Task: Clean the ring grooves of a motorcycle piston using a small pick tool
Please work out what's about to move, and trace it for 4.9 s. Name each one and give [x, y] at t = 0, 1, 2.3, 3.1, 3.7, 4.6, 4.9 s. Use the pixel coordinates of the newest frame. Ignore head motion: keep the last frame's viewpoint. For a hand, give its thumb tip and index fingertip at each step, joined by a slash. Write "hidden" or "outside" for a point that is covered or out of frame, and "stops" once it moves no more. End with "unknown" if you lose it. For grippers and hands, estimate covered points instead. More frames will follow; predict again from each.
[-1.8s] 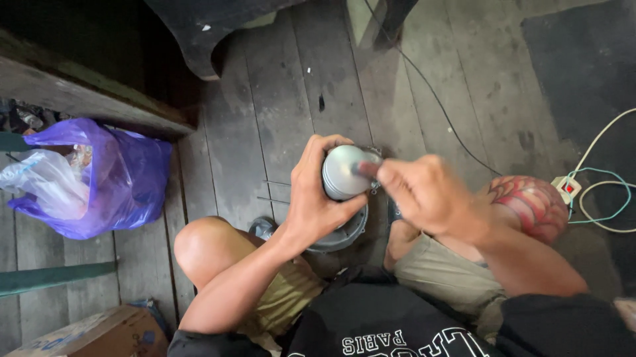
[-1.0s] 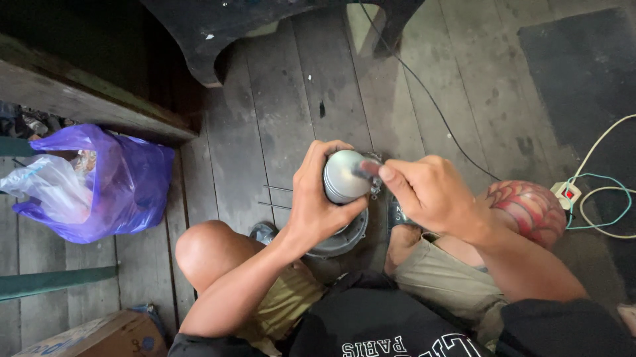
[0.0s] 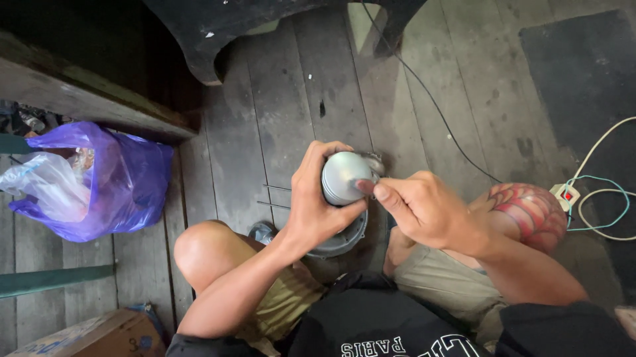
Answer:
small red-handled pick tool: [368, 186] [370, 170] [369, 162] [364, 168] [388, 166] [369, 193] [365, 195]
right hand: [380, 183]/[402, 211] [382, 161]/[407, 199] [383, 160]/[405, 199] [375, 157]/[401, 196] [393, 172]/[405, 151] [382, 185]/[388, 213] [380, 189]/[398, 212]

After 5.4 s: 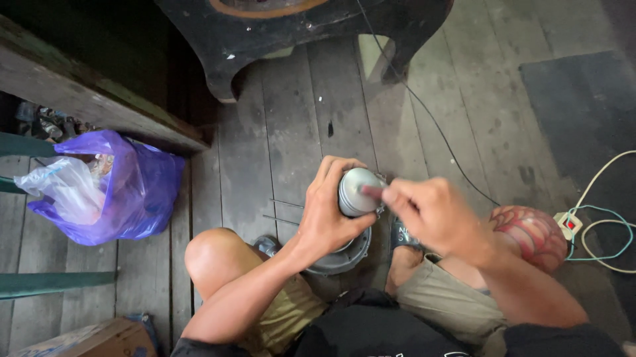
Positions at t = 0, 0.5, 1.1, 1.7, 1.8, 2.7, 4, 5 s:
silver metal piston: [359, 191] [361, 192] [359, 186] [357, 186] [353, 185] [356, 184] [356, 201] [370, 262]
small red-handled pick tool: [374, 191] [382, 184] [381, 186] [376, 187] [382, 181] [379, 192] [381, 207] [398, 275]
left hand: [368, 213]/[363, 170] [372, 213]/[363, 169] [383, 211]/[374, 186] [376, 209]/[368, 177] [371, 207]/[363, 172] [375, 210]/[360, 154] [347, 181]/[368, 169] [361, 271]/[376, 246]
right hand: [390, 194]/[402, 213] [396, 185]/[389, 164] [393, 190]/[373, 161] [385, 192]/[373, 154] [393, 187]/[381, 151] [387, 196]/[375, 159] [389, 213]/[397, 211] [414, 272]/[410, 282]

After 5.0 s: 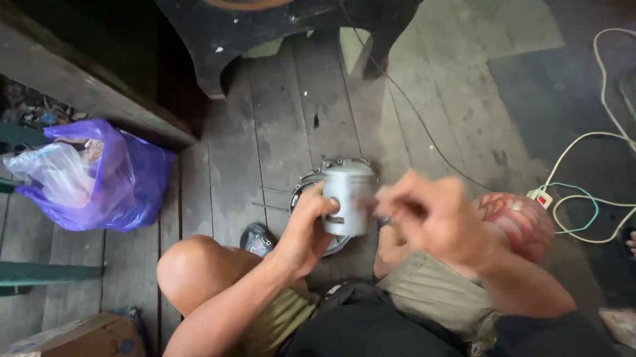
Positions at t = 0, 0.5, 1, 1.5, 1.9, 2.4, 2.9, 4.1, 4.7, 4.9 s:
silver metal piston: [348, 201] [331, 195] [328, 151] [334, 142] [340, 156] [343, 159] [339, 151] [353, 147] [359, 147] [349, 142]
small red-handled pick tool: [372, 203] [347, 212] [362, 148] [355, 149] [358, 157] [360, 162] [357, 167] [367, 160] [366, 157] [372, 151]
left hand: [340, 208]/[353, 189] [312, 174]/[341, 173] [325, 131]/[347, 136] [349, 157]/[343, 125] [353, 173]/[348, 138] [357, 178]/[353, 139] [353, 170]/[344, 129] [364, 165]/[352, 121] [370, 165]/[358, 124] [364, 159]/[350, 116]
right hand: [386, 200]/[382, 207] [356, 211]/[361, 206] [370, 152]/[357, 130] [359, 152]/[351, 129] [362, 160]/[352, 134] [366, 164]/[353, 138] [363, 169]/[354, 140] [372, 165]/[366, 133] [372, 164]/[366, 131] [375, 154]/[371, 123]

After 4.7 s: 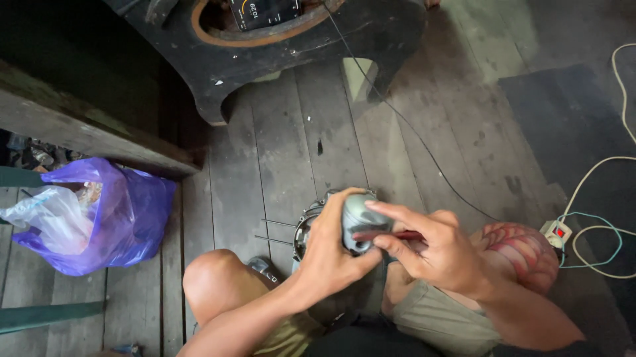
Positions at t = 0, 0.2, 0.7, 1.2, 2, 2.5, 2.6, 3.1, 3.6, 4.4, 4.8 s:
silver metal piston: [365, 222] [354, 215] [355, 221] [338, 228] [336, 223] [340, 221] [342, 222] [350, 210] [344, 224] [347, 222] [354, 225]
small red-handled pick tool: [373, 235] [379, 228] [372, 229] [365, 234] [367, 225] [373, 219] [369, 222] [366, 219] [371, 238] [365, 238] [367, 243]
left hand: [377, 243]/[364, 195] [370, 234]/[355, 187] [376, 248]/[365, 197] [335, 207]/[361, 200] [336, 200]/[362, 196] [339, 204]/[361, 193] [343, 209]/[362, 196] [359, 231]/[341, 174] [328, 232]/[359, 184] [362, 249]/[356, 191] [365, 254]/[360, 195]
right hand: [379, 243]/[372, 206] [383, 232]/[378, 197] [376, 230]/[368, 199] [370, 235]/[372, 231] [373, 229]/[372, 221] [376, 222]/[374, 186] [373, 227]/[362, 198] [374, 222]/[364, 193] [372, 241]/[362, 204] [364, 238]/[356, 207] [371, 245]/[366, 212]

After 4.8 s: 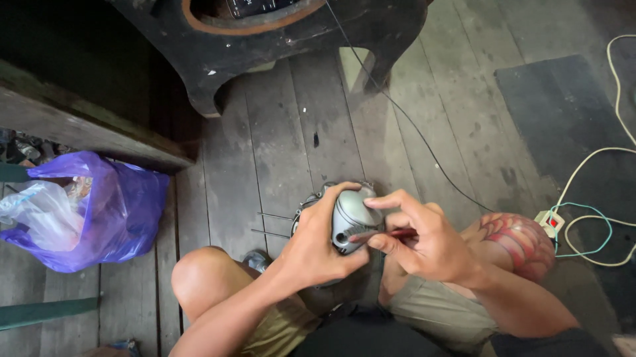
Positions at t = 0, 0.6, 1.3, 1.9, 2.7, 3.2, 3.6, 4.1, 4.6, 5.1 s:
silver metal piston: [355, 219] [356, 226] [356, 227] [338, 213] [339, 214] [340, 212] [333, 206] [332, 207] [343, 201] [346, 201]
small red-handled pick tool: [369, 237] [374, 243] [374, 242] [380, 213] [357, 243] [361, 238] [359, 237] [359, 225] [374, 200] [360, 233]
left hand: [367, 248]/[360, 188] [366, 252]/[365, 195] [369, 254]/[363, 196] [354, 226]/[360, 191] [343, 201]/[356, 190] [346, 200]/[356, 187] [335, 191]/[347, 181] [344, 195]/[354, 179] [337, 205]/[354, 173] [336, 208]/[354, 169]
right hand: [373, 238]/[367, 205] [375, 246]/[368, 196] [378, 248]/[374, 198] [385, 220]/[391, 210] [373, 241]/[364, 244] [366, 242]/[371, 251] [365, 242]/[371, 248] [363, 222]/[377, 236] [386, 200]/[386, 222] [370, 230]/[383, 248]

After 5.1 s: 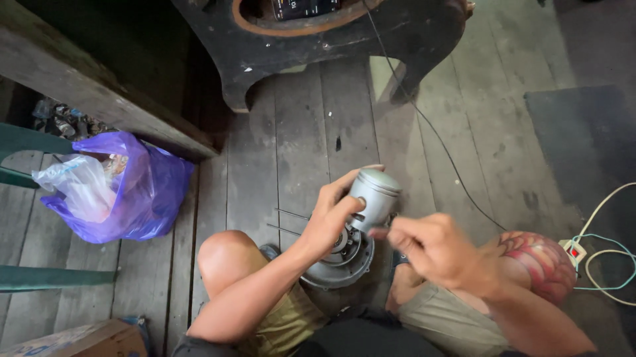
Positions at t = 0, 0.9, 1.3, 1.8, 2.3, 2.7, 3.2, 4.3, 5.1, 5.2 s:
small red-handled pick tool: [383, 233] [407, 208] [407, 204] [405, 202] [410, 203] [390, 222] [402, 216] [407, 208] [409, 204] [396, 219]
left hand: [363, 205]/[383, 170] [391, 220]/[388, 166] [386, 212]/[386, 164] [379, 204]/[375, 155] [374, 209]/[381, 167] [367, 193]/[382, 171] [385, 216]/[384, 171] [389, 225]/[382, 181] [354, 210]/[382, 176] [358, 214]/[379, 173]
right hand: [393, 230]/[403, 250] [415, 207]/[417, 231] [420, 205]/[422, 230] [418, 201]/[421, 224] [420, 200]/[427, 226] [401, 216]/[415, 240] [411, 216]/[415, 237] [417, 205]/[427, 232] [422, 211]/[426, 230] [402, 221]/[416, 240]

